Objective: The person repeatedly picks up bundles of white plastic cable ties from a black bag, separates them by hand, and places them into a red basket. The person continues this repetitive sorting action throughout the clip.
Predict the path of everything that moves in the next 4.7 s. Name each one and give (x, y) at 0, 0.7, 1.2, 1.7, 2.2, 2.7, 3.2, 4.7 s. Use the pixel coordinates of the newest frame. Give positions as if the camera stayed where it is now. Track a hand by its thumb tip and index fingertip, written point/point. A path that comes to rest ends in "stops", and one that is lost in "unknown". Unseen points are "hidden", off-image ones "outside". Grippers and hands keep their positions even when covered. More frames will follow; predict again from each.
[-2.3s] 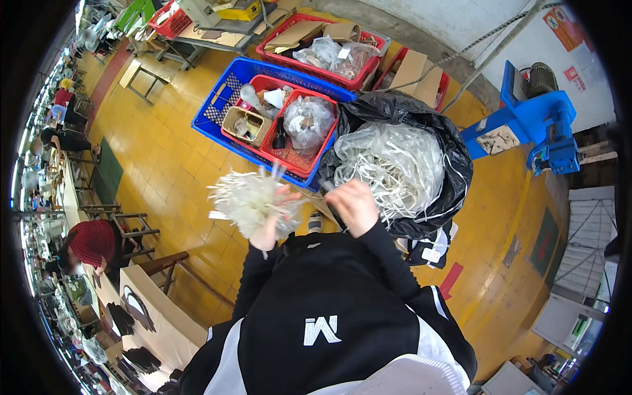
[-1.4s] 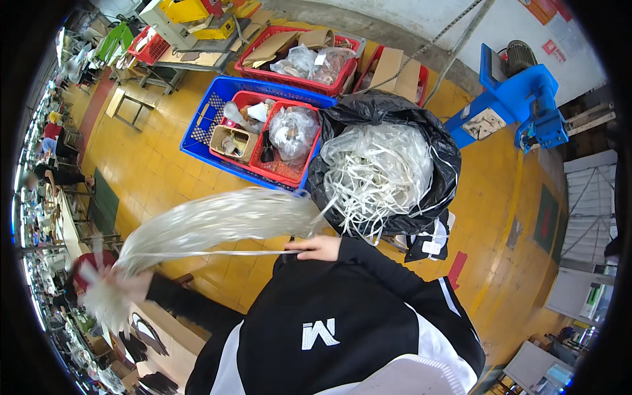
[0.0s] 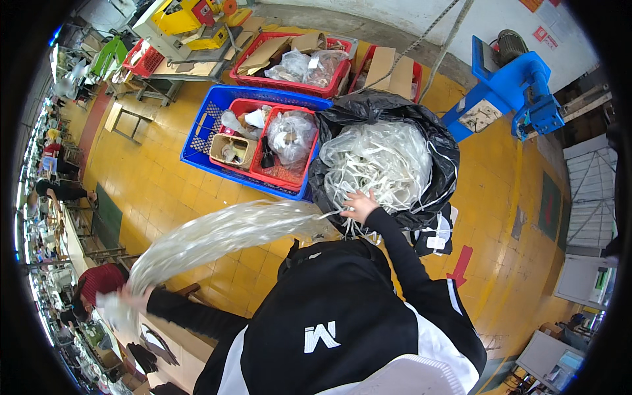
bundle of translucent white plastic strips: (193, 242) (235, 216) (234, 209) (211, 214) (199, 247) (185, 237) (167, 262) (234, 232)
single white plastic strip: hidden hidden (283, 216) (274, 216) (275, 233) (257, 222) (236, 278) hidden
left hand: (128, 286)/(125, 285) (248, 213)/(255, 205) (214, 188)/(221, 184) (183, 204)/(186, 197) (162, 237)/(168, 228) (156, 225)/(159, 216) (116, 295)/(109, 284) (223, 228)/(220, 223)
right hand: (342, 213)/(343, 199) (314, 186)/(315, 185) (331, 234)/(331, 234) (360, 225)/(364, 227) (342, 217)/(348, 217) (362, 215)/(368, 216) (297, 243)/(287, 231) (330, 230)/(336, 228)

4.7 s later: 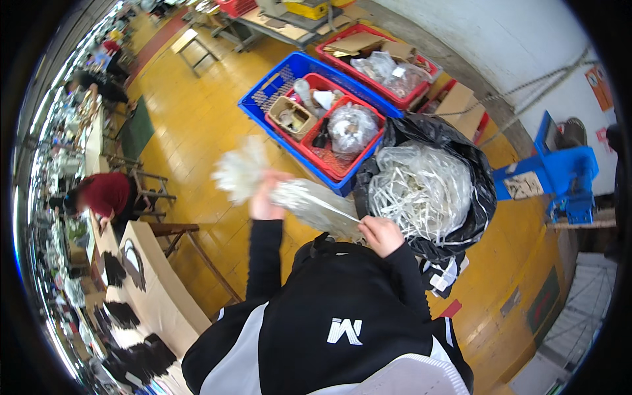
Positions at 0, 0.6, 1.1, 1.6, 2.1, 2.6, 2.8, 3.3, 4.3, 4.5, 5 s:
bundle of translucent white plastic strips: (276, 190) (167, 220) (262, 191) (273, 179) (178, 202) (201, 201) (284, 193) (324, 179) (298, 156) (306, 174) (302, 184)
single white plastic strip: (329, 206) (308, 218) hidden hidden hidden hidden hidden hidden hidden hidden hidden
single white plastic strip: hidden hidden (380, 186) (326, 200) (261, 234) hidden hidden hidden hidden hidden hidden
left hand: (268, 180)/(266, 174) (91, 270)/(91, 264) (275, 190)/(282, 182) (261, 167)/(259, 156) (88, 262)/(87, 258) (175, 191)/(176, 181) (301, 195)/(311, 189) (342, 191)/(353, 194) (307, 156)/(313, 165) (324, 178)/(329, 190) (317, 188)/(326, 189)
right hand: (365, 226)/(370, 227) (420, 213)/(416, 203) (381, 191)/(383, 189) (359, 226)/(365, 227) (416, 240)/(412, 225) (404, 192)/(407, 195) (382, 187)/(381, 181) (333, 241)/(329, 228) (385, 247)/(383, 241) (394, 239)/(389, 218) (402, 170)/(385, 184)

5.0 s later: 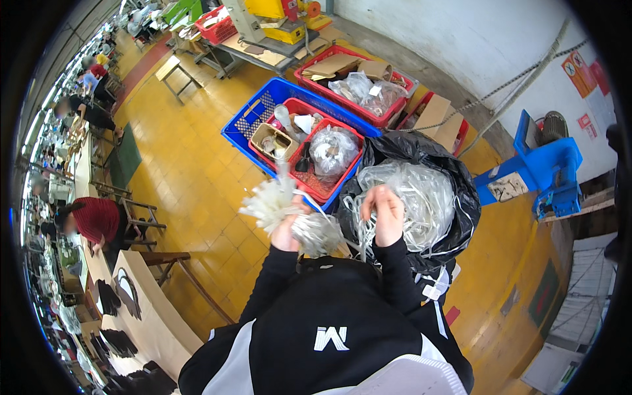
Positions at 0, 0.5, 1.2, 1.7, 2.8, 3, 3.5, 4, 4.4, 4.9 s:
bundle of translucent white plastic strips: (284, 210) (299, 221) (222, 220) (257, 216) (188, 229) (233, 217) (287, 201) (256, 205) (248, 210) (290, 207)
long white plastic strips: hidden hidden hidden hidden hidden (388, 200) (321, 226) (348, 211) (342, 213) (344, 219)
left hand: (299, 213)/(308, 214) (309, 228)/(311, 212) (199, 220)/(196, 208) (231, 209)/(235, 209) (171, 217)/(173, 212) (230, 215)/(238, 212) (292, 202)/(304, 203) (232, 178)/(244, 178) (223, 184)/(237, 182) (309, 218)/(314, 214)
right hand: (378, 190)/(362, 205) (323, 213)/(320, 202) (329, 197)/(328, 180) (323, 221)/(317, 211) (395, 210)/(404, 210) (386, 201)/(388, 201) (341, 238)/(341, 234) (449, 225)/(449, 227) (447, 219)/(443, 221) (383, 220)/(381, 206)

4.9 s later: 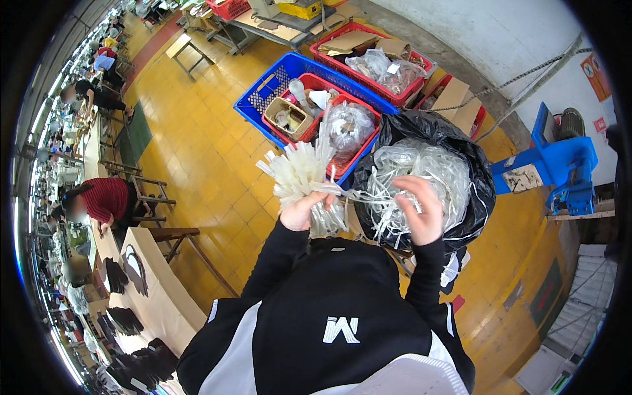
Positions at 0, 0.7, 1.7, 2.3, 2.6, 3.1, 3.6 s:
bundle of translucent white plastic strips: (304, 180) (312, 187) (321, 181) (332, 181) (340, 177) (359, 177) (367, 183)
left hand: (323, 192)/(329, 188) (335, 198)/(340, 194) (344, 196)/(348, 189) (352, 199)/(348, 181) (355, 201)/(352, 174) (369, 205)/(372, 180) (365, 201)/(365, 196)
right hand: (401, 198)/(400, 183) (356, 199)/(358, 194) (363, 197)/(367, 189) (369, 203)/(373, 197) (366, 205)/(373, 197) (376, 202)/(373, 195) (375, 208)/(370, 196)

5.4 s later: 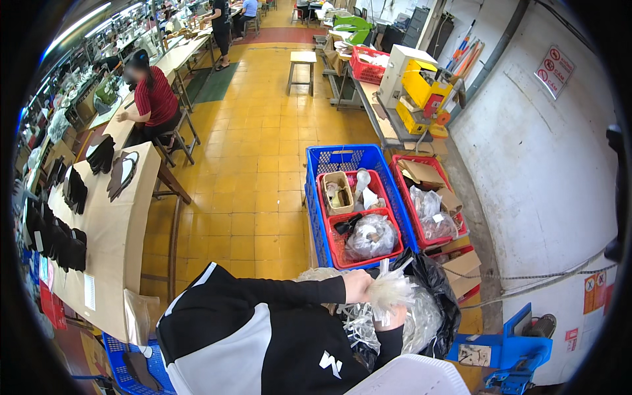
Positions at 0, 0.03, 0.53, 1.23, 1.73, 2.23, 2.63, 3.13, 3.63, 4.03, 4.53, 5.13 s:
bundle of translucent white plastic strips: (388, 291) (388, 291) (389, 275) (388, 288) (384, 284) (367, 259) (353, 237) (348, 244) (372, 259) (370, 269) (371, 281) (365, 288)
left hand: (371, 300)/(369, 290) (371, 300)/(370, 291) (378, 293)/(379, 287) (372, 296)/(370, 288) (368, 296)/(367, 292) (365, 270)/(368, 265) (362, 251)/(361, 248) (354, 261)/(354, 258) (381, 279)/(382, 273) (379, 287)/(380, 281) (365, 293)/(370, 285) (358, 287)/(366, 282)
right hand: (377, 307)/(375, 300) (377, 307)/(376, 300) (382, 298)/(384, 294) (380, 307)/(379, 297) (374, 305)/(378, 297) (377, 302)/(380, 301) (385, 307)/(387, 306) (380, 320)/(379, 328) (379, 307)/(383, 309) (383, 301)/(390, 298) (373, 303)/(382, 300) (368, 308)/(380, 304)

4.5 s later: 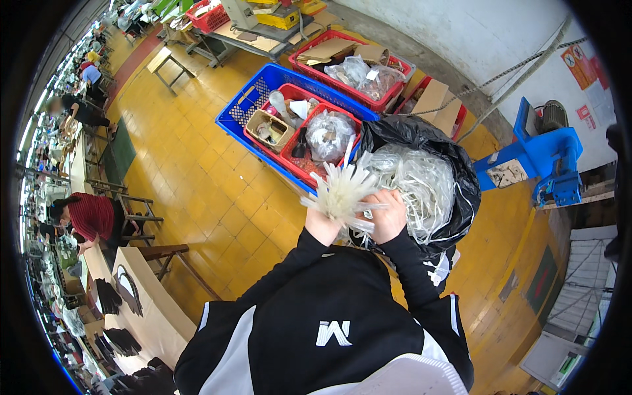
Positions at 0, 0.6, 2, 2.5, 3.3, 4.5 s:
bundle of translucent white plastic strips: (342, 195) (341, 206) (332, 195) (321, 177) (317, 185) (312, 179)
left hand: (345, 210)/(345, 199) (334, 211)/(339, 199) (348, 210)/(344, 202) (341, 197)/(342, 188) (342, 195)/(346, 193) (325, 186)/(344, 183)
right hand: (360, 214)/(365, 205) (360, 222)/(367, 210) (360, 219)/(363, 212) (357, 214)/(357, 210) (387, 194)/(386, 192) (352, 210)/(352, 207)

